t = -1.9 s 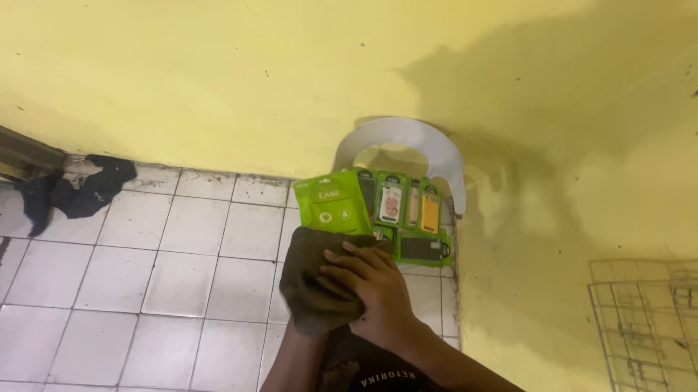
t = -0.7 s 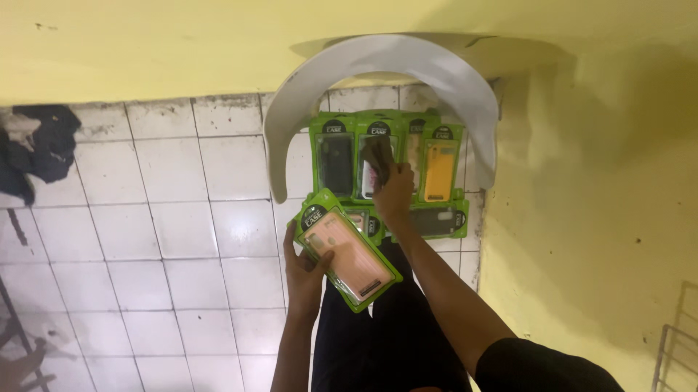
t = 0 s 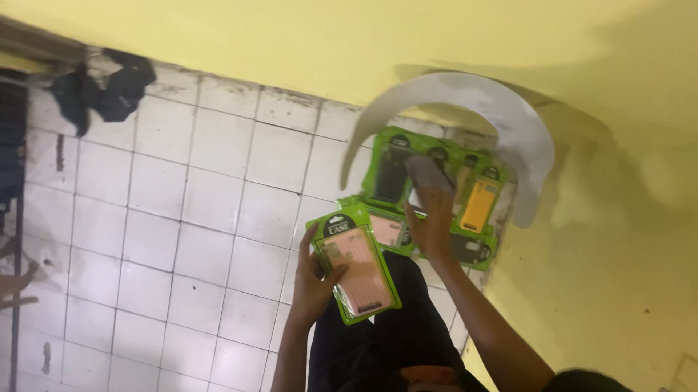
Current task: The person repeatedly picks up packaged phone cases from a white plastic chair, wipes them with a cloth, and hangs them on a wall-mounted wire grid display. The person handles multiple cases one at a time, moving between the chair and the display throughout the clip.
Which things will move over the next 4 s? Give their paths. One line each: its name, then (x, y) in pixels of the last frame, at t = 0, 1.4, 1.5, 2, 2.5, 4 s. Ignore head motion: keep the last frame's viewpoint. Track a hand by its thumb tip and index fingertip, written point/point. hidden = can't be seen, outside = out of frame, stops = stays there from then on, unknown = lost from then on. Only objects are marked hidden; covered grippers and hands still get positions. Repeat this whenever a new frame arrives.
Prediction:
dark brown cloth: (428, 179) hidden hidden hidden hidden (464, 169)
pink ribbed phone case in green package: (354, 265) outside outside hidden hidden hidden
left hand: (346, 268)/(315, 223) outside outside unknown
right hand: (405, 203)/(421, 188) outside outside unknown

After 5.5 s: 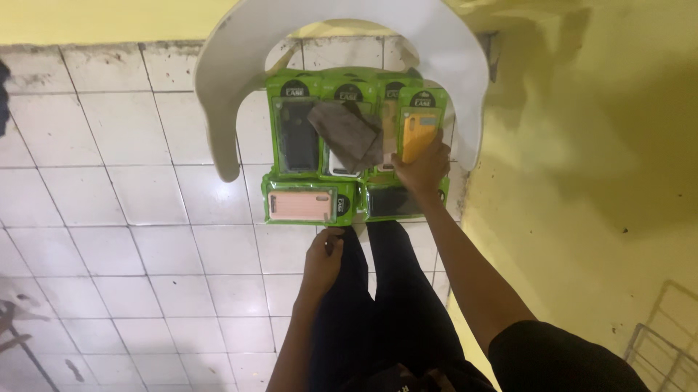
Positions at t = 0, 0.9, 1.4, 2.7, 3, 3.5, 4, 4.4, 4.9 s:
dark brown cloth: (347, 135) (332, 122) (306, 203) outside outside outside outside outside outside
yellow phone case in green package: (419, 131) (238, 267) (199, 334) outside outside outside outside outside outside
left hand: (341, 240)/(340, 231) (260, 264)/(261, 249) (231, 310)/(239, 285) outside outside outside outside outside outside
right hand: (395, 154)/(442, 125) (335, 142)/(357, 114) (309, 235)/(321, 211) outside outside outside outside outside outside

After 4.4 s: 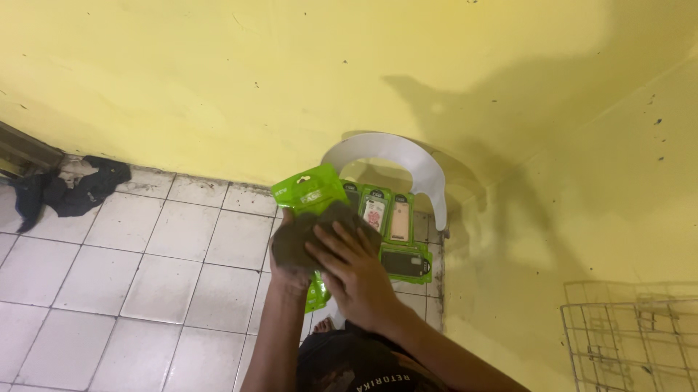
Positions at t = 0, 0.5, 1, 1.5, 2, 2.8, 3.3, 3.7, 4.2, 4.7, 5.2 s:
dark brown cloth: (316, 237) (386, 221) (350, 228) (420, 203) (362, 215) (366, 218) (386, 216) stops
yellow phone case in green package: (318, 223) (329, 238) (340, 212) (339, 201) (329, 202) (340, 232) (314, 287) (231, 337) (87, 335) outside outside
left hand: (284, 206)/(318, 196) (294, 212)/(324, 203) (320, 182)/(346, 176) (340, 199)/(334, 191) (317, 204)/(333, 203) (322, 226)/(338, 226) (288, 283)/(308, 279) (194, 357)/(189, 336) (25, 347)/(29, 356) outside outside
right hand: (322, 270)/(308, 245) (394, 248)/(388, 220) (357, 267)/(356, 235) (428, 211)/(418, 210) (376, 240)/(362, 223) (375, 223)/(383, 212) (325, 243)/(324, 255) (226, 309)/(218, 303) (64, 308)/(57, 310) outside outside

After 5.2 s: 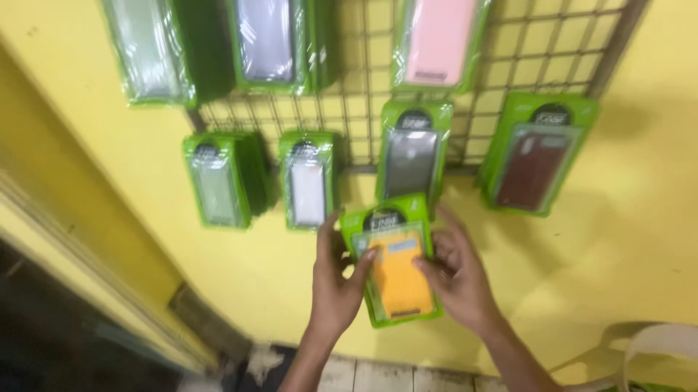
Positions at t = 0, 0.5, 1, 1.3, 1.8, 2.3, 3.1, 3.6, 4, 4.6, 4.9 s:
yellow phone case in green package: (395, 264) (474, 15) outside outside outside hidden hidden hidden hidden hidden hidden
left hand: (373, 253)/(340, 212) (458, 11)/outside outside outside (440, 263)/(448, 256) outside outside outside outside outside outside
right hand: (414, 266)/(431, 213) outside outside outside (575, 371)/(574, 361) outside outside outside outside outside outside

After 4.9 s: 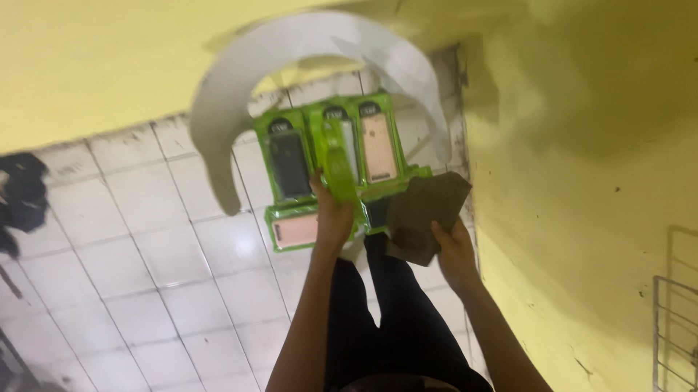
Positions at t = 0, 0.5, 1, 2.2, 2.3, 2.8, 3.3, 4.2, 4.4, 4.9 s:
dark brown cloth: (425, 216) (296, 371) outside outside outside outside hidden (312, 390) (386, 267) (350, 194)
white phone case with pink cartoon in green package: (337, 163) (308, 285) (223, 333) outside outside (151, 369) (187, 359) (314, 282) (292, 272) (298, 298)
left hand: (347, 201)/(321, 173) outside/(271, 348) outside outside outside outside outside (258, 315)/(294, 288) (229, 298)/(257, 265) (223, 328)/(251, 293)
right hand: (433, 221)/(434, 203) outside outside outside outside outside unknown

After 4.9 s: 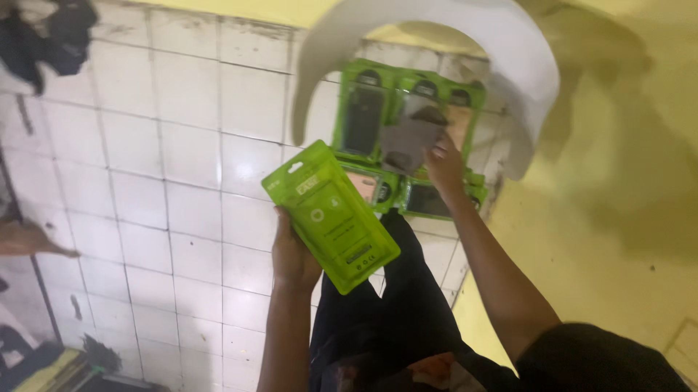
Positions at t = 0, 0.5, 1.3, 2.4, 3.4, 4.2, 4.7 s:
dark brown cloth: (412, 142) (418, 155) stops
white phone case with pink cartoon in green package: (330, 218) (229, 325) outside outside hidden hidden hidden
left hand: (277, 209)/(307, 190) (156, 354)/(190, 310) outside outside unknown
right hand: (424, 150)/(441, 133) (260, 389)/(233, 375) outside outside unknown

